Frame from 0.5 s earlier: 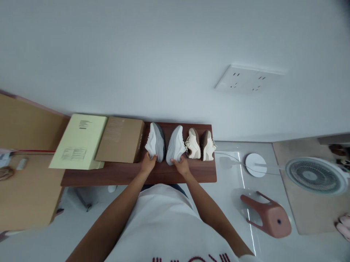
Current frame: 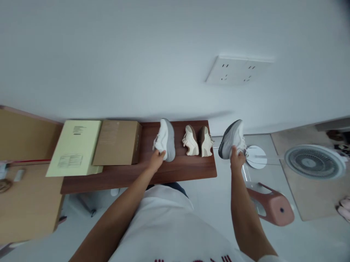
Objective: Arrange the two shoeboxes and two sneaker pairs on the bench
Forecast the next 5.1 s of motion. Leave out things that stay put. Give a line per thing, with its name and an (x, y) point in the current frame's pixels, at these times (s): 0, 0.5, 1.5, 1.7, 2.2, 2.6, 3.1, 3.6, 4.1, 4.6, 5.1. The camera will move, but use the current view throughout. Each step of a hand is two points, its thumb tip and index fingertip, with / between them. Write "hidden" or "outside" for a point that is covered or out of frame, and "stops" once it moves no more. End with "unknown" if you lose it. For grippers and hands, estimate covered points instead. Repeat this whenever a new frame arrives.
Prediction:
pale yellow shoebox: (75, 148) (75, 148) (75, 148) (75, 148) (75, 148) (75, 148) (75, 148) (75, 148) (76, 150) (89, 148) (74, 153)
brown balabala shoebox: (117, 143) (117, 143) (117, 143) (117, 143) (117, 143) (117, 143) (121, 141) (124, 147) stops
white sneaker with gray sole: (165, 140) (152, 148) (191, 139) stops
white sneaker with gray sole: (232, 140) (194, 146) (209, 143) (209, 141) (207, 137) stops
small cream sneaker: (191, 140) (191, 140) (191, 140) (165, 142) (161, 139) (161, 145) stops
left hand: (166, 151)/(165, 151) (152, 157)/(152, 156) (183, 165)/(180, 152) (173, 162)/(165, 146) (173, 160)/(169, 147) (161, 175)/(159, 162) (111, 157)/(100, 150) (113, 169)/(109, 156) (83, 164)/(71, 153) (79, 166)/(64, 159) (42, 176)/(45, 164)
right hand: (233, 147)/(231, 156) (197, 152)/(195, 153) (212, 147)/(210, 154) (214, 145)/(218, 145) (191, 149)/(199, 140) (175, 175)/(176, 169) (125, 166)/(134, 152) (131, 175)/(141, 158) (130, 174)/(137, 159) (128, 176)/(129, 159) (73, 179)/(91, 160)

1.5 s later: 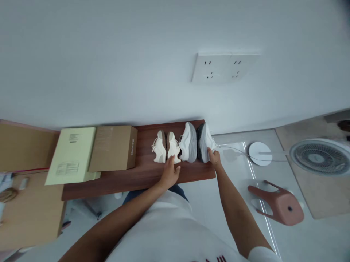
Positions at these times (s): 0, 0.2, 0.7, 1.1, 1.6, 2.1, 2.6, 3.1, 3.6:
pale yellow shoebox: (72, 155) (72, 155) (72, 155) (72, 155) (72, 155) (72, 155) (73, 157) (86, 154) (70, 161)
left hand: (179, 167)/(176, 154) (169, 164)/(160, 148) (169, 162)/(165, 148) (156, 178)/(155, 165) (107, 163)/(96, 156) (109, 174)/(105, 161) (79, 171)/(68, 160) (76, 173)/(62, 166) (39, 185)/(44, 173)
right hand: (208, 146)/(208, 154) (210, 144)/(215, 144) (187, 150)/(195, 140) (170, 178)/(172, 171) (120, 171)/(129, 156) (127, 179)/(136, 162) (127, 178)/(132, 163) (124, 180)/(124, 164) (68, 187)/(85, 167)

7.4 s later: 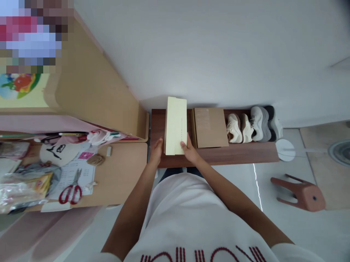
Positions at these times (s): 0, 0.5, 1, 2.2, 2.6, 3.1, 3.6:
pale yellow shoebox: (176, 126) (181, 126) (168, 126) stops
right hand: (181, 141)/(185, 132) (189, 139)/(195, 131) unknown

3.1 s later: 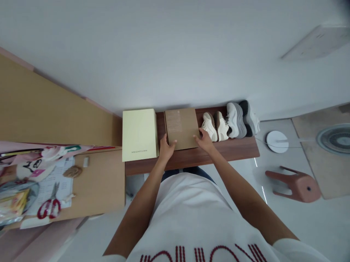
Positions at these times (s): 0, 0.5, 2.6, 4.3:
left hand: (175, 141)/(166, 134) (172, 137)/(170, 136) (171, 146)/(168, 138) (165, 138)/(161, 130)
right hand: (193, 135)/(197, 128) (191, 135)/(196, 127) (187, 141)/(185, 133) (193, 135)/(192, 127)

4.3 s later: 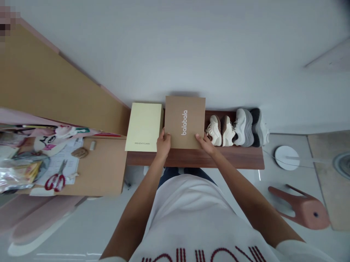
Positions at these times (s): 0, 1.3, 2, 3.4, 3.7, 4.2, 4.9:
brown balabala shoebox: (185, 122) (179, 127) stops
small cream sneaker: (214, 130) (214, 130) (216, 129) (206, 124) (202, 123) (200, 126) (202, 127)
small cream sneaker: (227, 131) (227, 131) (229, 130) (221, 125) (219, 125) (215, 127) (216, 129)
left hand: (168, 135)/(166, 126) (170, 133)/(163, 126) (212, 144)/(211, 135) (209, 140)/(208, 135) (206, 137)/(206, 134) (206, 140)/(204, 139) (214, 141)/(213, 133)
right hand: (196, 135)/(197, 128) (190, 135)/(193, 130) (231, 138)/(231, 134) (221, 138)/(220, 135) (218, 138)/(217, 136) (214, 140)/(213, 138) (226, 139)/(224, 137)

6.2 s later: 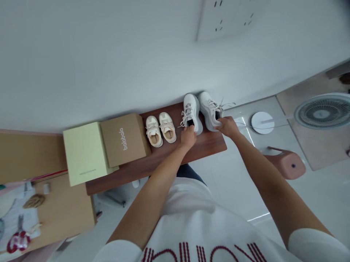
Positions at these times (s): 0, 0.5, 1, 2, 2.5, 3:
white sneaker with gray sole: (191, 113) (185, 112) (188, 114) (188, 119) stops
white sneaker with gray sole: (210, 111) (205, 111) (206, 112) (205, 111) (205, 117) (205, 117)
left hand: (195, 133)/(193, 131) (193, 134)/(193, 133) (196, 133)/(197, 131) (203, 132)/(205, 128) (138, 188)/(142, 193) (63, 184)/(64, 182)
right hand: (215, 128)/(217, 123) (209, 131)/(210, 128) (209, 131)/(210, 129) (208, 124)/(206, 122) (179, 172)/(183, 177) (114, 174)/(116, 174)

